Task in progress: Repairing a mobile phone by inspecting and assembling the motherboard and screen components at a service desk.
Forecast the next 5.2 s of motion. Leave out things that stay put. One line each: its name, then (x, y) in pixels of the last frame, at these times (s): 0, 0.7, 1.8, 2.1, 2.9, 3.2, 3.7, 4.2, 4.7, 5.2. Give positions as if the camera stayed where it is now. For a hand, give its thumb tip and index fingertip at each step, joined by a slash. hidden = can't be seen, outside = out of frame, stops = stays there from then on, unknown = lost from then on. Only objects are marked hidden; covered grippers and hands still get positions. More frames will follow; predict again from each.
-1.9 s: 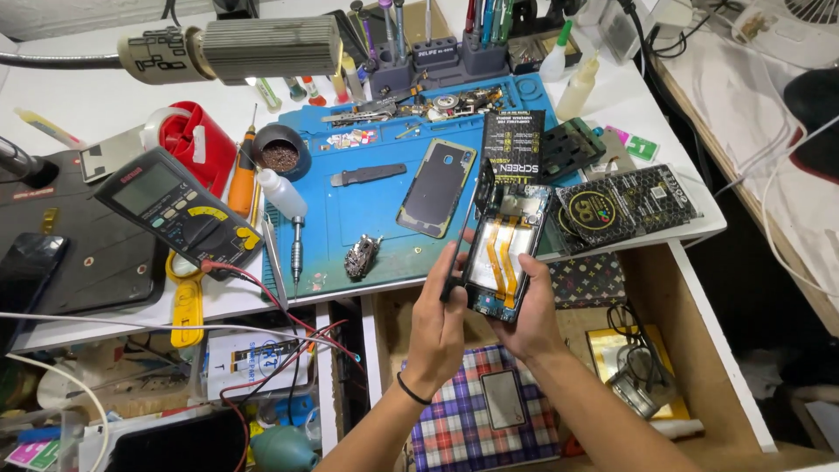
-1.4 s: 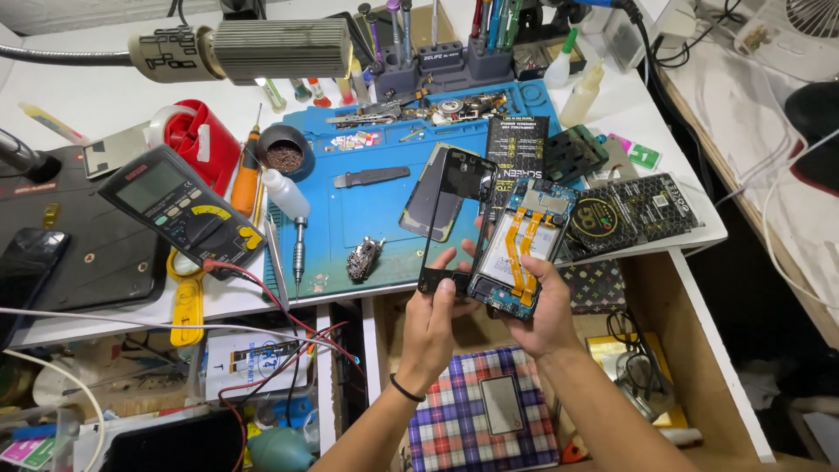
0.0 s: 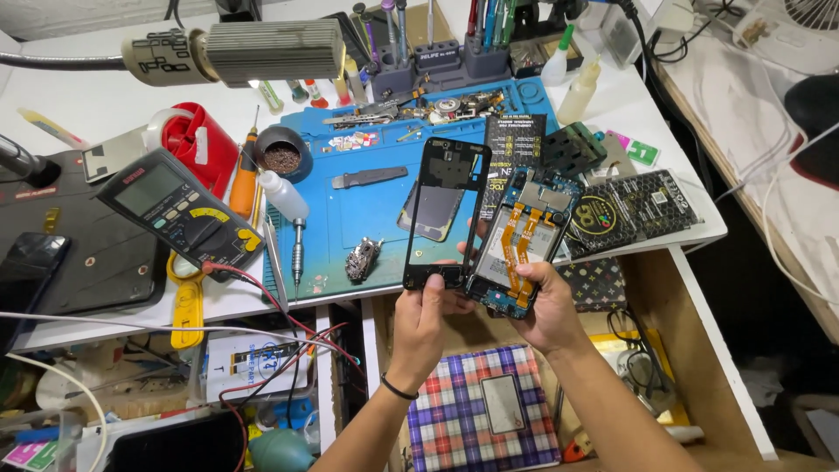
black plastic phone midframe: (447, 215) (408, 207) (416, 214) (415, 212) (419, 211) (417, 209) (428, 207) (425, 206) (430, 206) (435, 209)
left hand: (436, 281)/(453, 288) (408, 273)/(432, 267) (411, 278)/(436, 281) (411, 276)/(435, 280) (414, 271)/(442, 297) (414, 269)/(442, 301) (416, 275)/(447, 317) (417, 273)/(446, 309) stops
right hand: (515, 272)/(479, 230) (523, 269)/(503, 215) (540, 273)/(486, 235) (546, 254)/(486, 235) (572, 231)/(491, 233) (564, 235)/(493, 234) (546, 243)/(492, 226) (546, 245)/(490, 233) (556, 233)/(489, 225) (557, 242)/(490, 227)

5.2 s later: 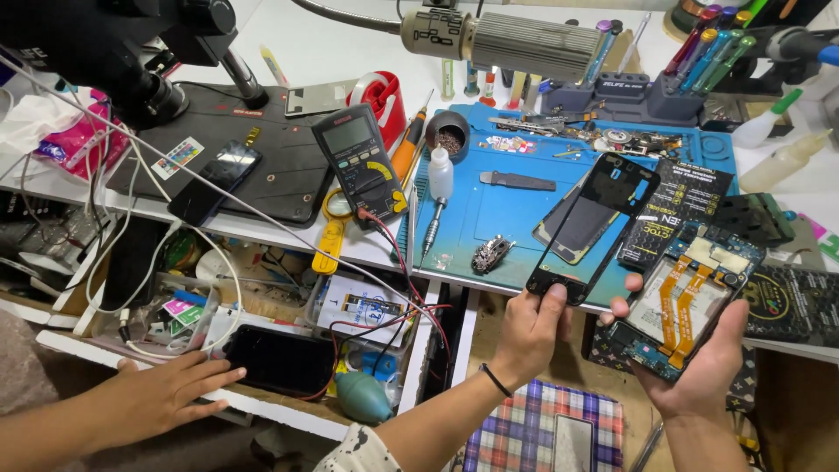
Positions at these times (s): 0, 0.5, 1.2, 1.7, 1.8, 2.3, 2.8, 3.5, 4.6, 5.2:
black plastic phone midframe: (594, 228) (590, 233) (584, 234) (590, 234) (589, 235) (584, 237) (591, 234) (601, 230) (571, 218) (572, 218)
opened phone with orange flex cables: (686, 299) (671, 302) (677, 297) (686, 295) (689, 292) (684, 290) (689, 288) (712, 291) (705, 293) (704, 293)
left hand: (559, 286)/(571, 330) (559, 291)/(571, 339) (558, 287)/(568, 336) (561, 282)/(570, 333) (562, 284)/(569, 340) (549, 291)/(573, 284) outside (571, 296)/(590, 274) (541, 273)/(564, 262) (541, 272)/(563, 261)
right hand: (744, 301)/(653, 263) (714, 289)/(650, 267) (723, 284)/(647, 260) (736, 286)/(666, 257) (742, 284)/(666, 253) (748, 289)/(671, 254) (752, 288)/(672, 250) (774, 293)/(699, 251) (774, 301)/(687, 260) (778, 302)/(688, 262)

